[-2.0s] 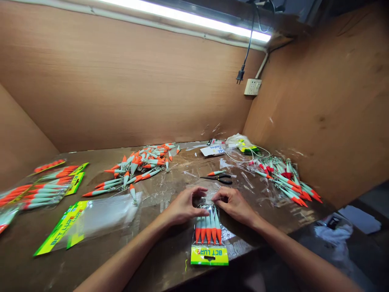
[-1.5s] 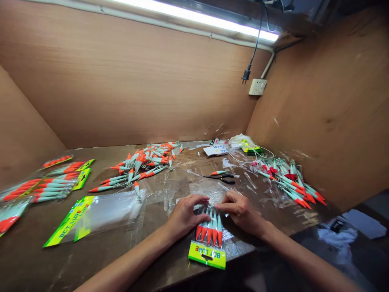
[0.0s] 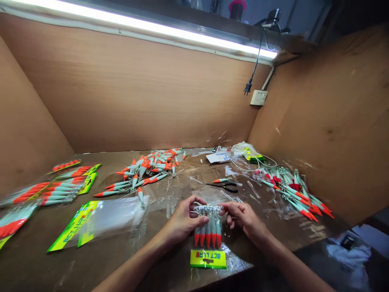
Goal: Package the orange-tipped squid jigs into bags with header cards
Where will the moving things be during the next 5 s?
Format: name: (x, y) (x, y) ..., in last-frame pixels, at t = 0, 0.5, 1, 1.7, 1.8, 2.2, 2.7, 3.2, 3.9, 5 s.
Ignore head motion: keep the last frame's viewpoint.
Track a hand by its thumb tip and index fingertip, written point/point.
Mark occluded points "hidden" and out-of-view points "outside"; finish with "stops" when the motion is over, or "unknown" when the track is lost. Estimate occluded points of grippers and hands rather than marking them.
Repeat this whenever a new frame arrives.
filled bag of squid jigs with yellow header: (208, 236) (168, 205) (115, 158) stops
white cardboard sleeve with blue lettering: (218, 157) (218, 157) (205, 177) (183, 210) (182, 208) (182, 204) (180, 207) (181, 205) (177, 200) (177, 208)
orange-tipped squid jig: hidden hidden hidden hidden hidden (201, 162) (189, 202) (186, 210) (185, 204) (188, 212)
orange-tipped squid jig: hidden hidden hidden hidden hidden hidden hidden (173, 162) (195, 191) (187, 208)
left hand: (211, 220)/(205, 207) (146, 192)/(143, 180) (155, 202)/(149, 178) (172, 234)/(169, 195) (167, 230)/(170, 194) (163, 223)/(170, 193) (165, 223)/(174, 192) (162, 224)/(171, 190) (161, 216)/(167, 186) (72, 172)/(50, 168)
right hand: (227, 206)/(221, 210) (213, 198)/(210, 195) (209, 153)/(207, 153) (177, 155)/(180, 154) (180, 154)/(183, 152) (196, 162)/(198, 166) (188, 202)/(191, 204) (173, 164)/(176, 164) (196, 190)/(196, 190) (173, 157)/(172, 153)

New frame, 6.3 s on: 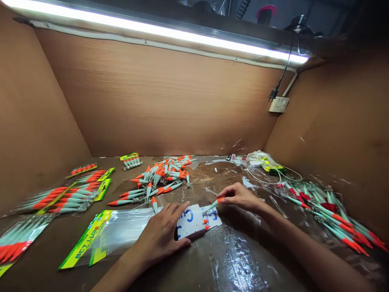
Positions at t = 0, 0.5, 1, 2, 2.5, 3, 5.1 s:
white cardboard sleeve with blue lettering: (196, 221) (196, 221) (200, 224) (200, 218) (199, 223) (194, 217) (208, 226)
orange-tipped squid jig: (207, 228) (209, 228) (211, 233) (210, 227) (209, 231) (204, 227) (218, 238)
orange-tipped squid jig: (206, 222) (208, 222) (210, 227) (209, 221) (208, 225) (204, 221) (217, 230)
orange-tipped squid jig: (217, 202) (209, 218) (209, 221) (208, 216) (206, 219) (202, 215) (217, 224)
orange-tipped squid jig: hidden hidden (190, 157) (222, 202) (207, 215) (203, 210) (216, 218)
orange-tipped squid jig: hidden hidden hidden hidden hidden (185, 165) (217, 213)
left hand: (185, 239)/(190, 204) (189, 235)/(194, 203) (186, 247)/(195, 206) (187, 237)/(190, 200) (186, 244)/(189, 200) (181, 237)/(185, 196) unknown
right hand: (219, 202)/(216, 199) (209, 219)/(205, 219) (191, 162)/(191, 158) (225, 203)/(228, 202) (202, 189)/(198, 191) (192, 176)/(189, 178) unknown

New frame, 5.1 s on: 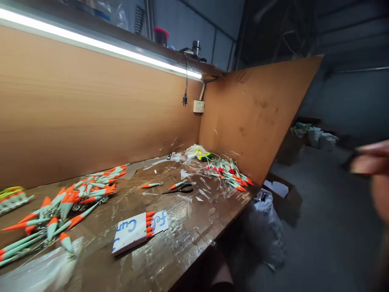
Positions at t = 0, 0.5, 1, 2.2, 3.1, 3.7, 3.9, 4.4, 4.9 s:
white cardboard sleeve with blue lettering: (137, 230) (137, 230) (137, 230) (138, 233) (131, 232) (132, 230) (132, 230) (141, 228) (166, 229)
clear bag with yellow header card: outside outside outside outside outside (99, 270) (111, 291) outside outside
orange-tipped squid jig: (150, 230) (150, 230) (150, 230) (153, 231) hidden hidden hidden hidden (159, 232)
orange-tipped squid jig: (149, 224) (149, 224) (149, 224) (150, 225) hidden hidden (140, 225) (150, 226) (158, 227)
orange-tipped squid jig: (149, 219) (149, 219) (149, 219) (147, 219) (142, 220) (139, 220) (139, 220) (151, 221) (160, 222)
orange-tipped squid jig: (150, 214) (150, 214) (150, 214) (148, 218) (138, 218) (139, 216) (139, 216) (141, 219) (162, 217)

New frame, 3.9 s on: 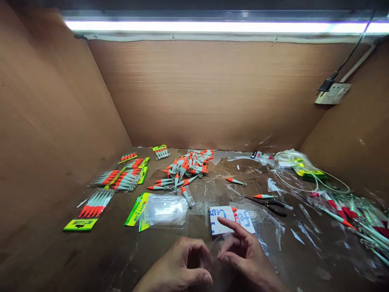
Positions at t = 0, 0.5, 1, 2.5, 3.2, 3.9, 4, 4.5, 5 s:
white cardboard sleeve with blue lettering: (229, 221) (235, 221) (253, 236) (249, 244) (245, 242) (244, 250) (242, 254) (245, 252) (269, 269)
clear bag with yellow header card: (213, 260) (185, 255) (192, 242) (200, 240) (197, 233) (195, 234) (195, 239) (197, 242) (200, 247)
orange-tipped squid jig: hidden hidden (237, 232) (237, 259) (234, 256) (233, 266) (231, 269) (231, 260) (255, 278)
orange-tipped squid jig: hidden hidden (240, 228) (237, 252) (234, 249) (233, 258) (231, 260) (233, 253) (256, 270)
orange-tipped squid jig: (236, 219) (240, 222) (243, 225) (239, 243) (235, 241) (233, 249) (232, 251) (234, 246) (257, 262)
orange-tipped squid jig: (235, 214) (241, 218) (245, 222) (237, 236) (235, 235) (232, 241) (232, 243) (234, 239) (256, 254)
orange-tipped squid jig: (234, 209) (234, 211) (248, 218) (236, 229) (234, 229) (231, 234) (230, 236) (234, 232) (256, 246)
left hand: (212, 282)/(212, 265) (181, 260)/(175, 268) (203, 234)/(196, 239) (228, 223)/(229, 227) (230, 230)/(231, 230) (198, 253)/(205, 226) (202, 258)/(207, 230) (215, 272)/(218, 251) (218, 279)/(223, 264)
right hand: (221, 259)/(218, 222) (217, 250)/(209, 224) (259, 251)/(259, 230) (269, 264)/(254, 229) (261, 260)/(250, 229) (262, 272)/(250, 239) (259, 273)/(248, 240) (261, 271)/(253, 242) outside/(281, 258)

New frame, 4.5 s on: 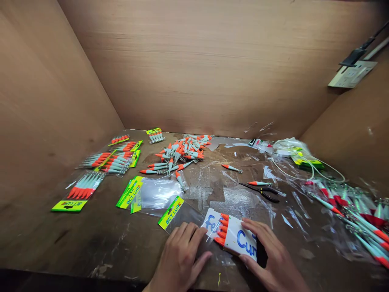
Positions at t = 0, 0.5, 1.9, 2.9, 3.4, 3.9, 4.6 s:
white cardboard sleeve with blue lettering: (233, 234) (254, 248) (221, 244) (234, 200) (213, 167) (223, 179) (261, 157)
clear bag with yellow header card: (187, 225) (190, 229) (191, 233) (215, 213) (231, 200) (228, 216) (223, 222)
orange-tipped squid jig: (219, 241) (241, 256) hidden hidden hidden (236, 222) (235, 223)
orange-tipped squid jig: (222, 234) (243, 249) hidden hidden hidden (231, 223) (230, 228)
orange-tipped squid jig: (224, 229) (244, 243) hidden hidden hidden (227, 223) (225, 230)
orange-tipped squid jig: (224, 222) (245, 236) hidden hidden hidden (222, 225) (220, 231)
orange-tipped squid jig: (225, 217) (245, 229) (216, 225) hidden hidden hidden (214, 233)
left hand: (204, 252)/(208, 233) (206, 257)/(212, 245) (224, 281)/(225, 244) (251, 240)/(249, 192) (221, 174)/(233, 157) (217, 178)/(245, 180) (216, 173)/(235, 177)
right hand: (248, 251)/(243, 226) (273, 271)/(267, 240) (235, 275)/(224, 237) (269, 247)/(286, 202) (266, 226)/(273, 203) (236, 167)/(233, 150) (240, 172)/(236, 162)

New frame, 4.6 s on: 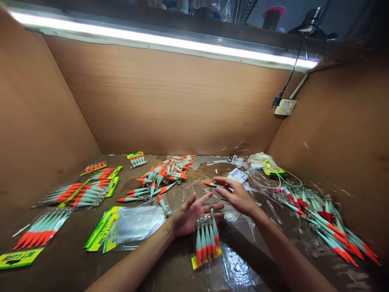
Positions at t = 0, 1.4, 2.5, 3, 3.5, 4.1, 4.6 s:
clear bag with yellow header card: (207, 242) (198, 232) (200, 232) (200, 232) (201, 227) stops
left hand: (197, 192)/(216, 194) (199, 270)/(206, 234) (222, 219)/(223, 219) (218, 222)/(221, 214) (202, 227)/(206, 227) (204, 235)/(205, 229) (203, 235)/(205, 229)
right hand: (218, 188)/(215, 179) (226, 226)/(223, 227) (224, 227)/(221, 228) (224, 229)/(221, 229) (223, 230)/(219, 229) (222, 231)/(221, 233) (221, 227)/(223, 231)

